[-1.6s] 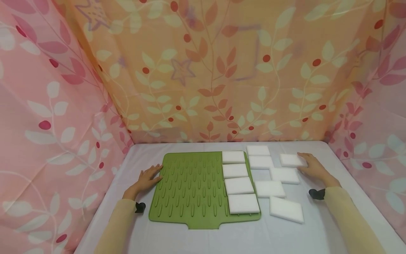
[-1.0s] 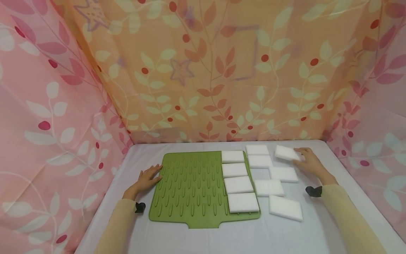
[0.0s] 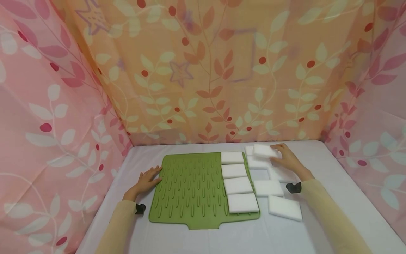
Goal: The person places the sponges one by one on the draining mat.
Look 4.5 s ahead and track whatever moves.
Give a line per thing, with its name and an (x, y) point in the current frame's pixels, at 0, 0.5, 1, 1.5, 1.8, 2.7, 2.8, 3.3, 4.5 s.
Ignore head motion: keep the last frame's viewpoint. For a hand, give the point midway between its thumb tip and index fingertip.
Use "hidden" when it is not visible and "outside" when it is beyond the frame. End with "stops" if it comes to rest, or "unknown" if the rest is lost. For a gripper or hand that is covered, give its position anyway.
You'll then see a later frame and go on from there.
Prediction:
white rectangular sponge: (266, 152) (257, 149) (248, 148) (238, 149) (232, 151) (214, 154) (213, 154) (209, 157) (209, 158)
right hand: (271, 153) (261, 151) (252, 150) (242, 151) (236, 152) (218, 154) (216, 155) (212, 157) (216, 158)

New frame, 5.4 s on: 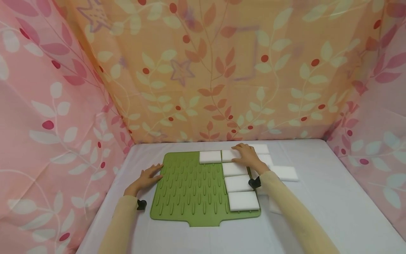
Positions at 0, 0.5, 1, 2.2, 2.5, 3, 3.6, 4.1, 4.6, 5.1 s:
right hand: (231, 154) (242, 154) (254, 157) (271, 174) (275, 179) (283, 188) (291, 199) (291, 206) (291, 208) (289, 201)

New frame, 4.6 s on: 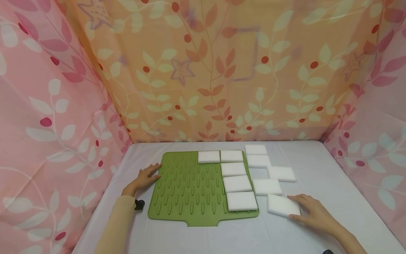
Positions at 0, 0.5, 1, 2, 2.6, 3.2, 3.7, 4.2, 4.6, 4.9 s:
white rectangular sponge: (284, 206) (281, 200) (271, 192) (252, 178) (239, 173) (226, 171) (216, 169) (210, 168) stops
right hand: (289, 209) (286, 201) (276, 193) (257, 179) (243, 174) (229, 171) (219, 169) (212, 168) stops

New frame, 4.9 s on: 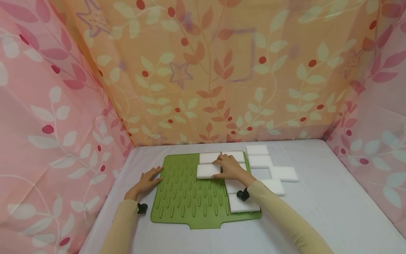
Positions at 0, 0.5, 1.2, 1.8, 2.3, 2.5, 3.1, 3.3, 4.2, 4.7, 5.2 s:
right hand: (211, 171) (212, 171) (219, 168) (233, 165) (246, 166) (251, 167) (268, 167) (273, 168) (287, 173) (289, 175) (293, 174)

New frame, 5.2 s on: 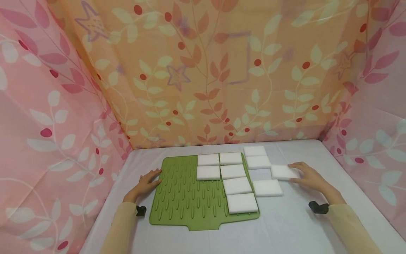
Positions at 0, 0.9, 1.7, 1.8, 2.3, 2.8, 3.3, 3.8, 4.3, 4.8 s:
white rectangular sponge: (285, 172) (286, 169) (273, 163) (271, 163) (261, 163) (253, 162) (243, 165) (234, 167) (223, 173) (213, 180)
right hand: (290, 174) (292, 170) (278, 165) (276, 164) (266, 164) (258, 164) (248, 165) (238, 168) (226, 174) (215, 180)

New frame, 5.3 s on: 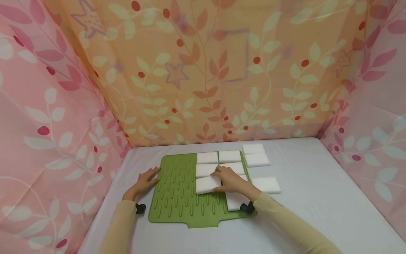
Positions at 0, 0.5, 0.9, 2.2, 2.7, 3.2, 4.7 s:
white rectangular sponge: (266, 185) (266, 185) (266, 185) (266, 185) (266, 185) (266, 185) (259, 172)
right hand: (210, 184) (210, 186) (210, 187) (239, 177) (253, 180) (265, 185) (265, 174)

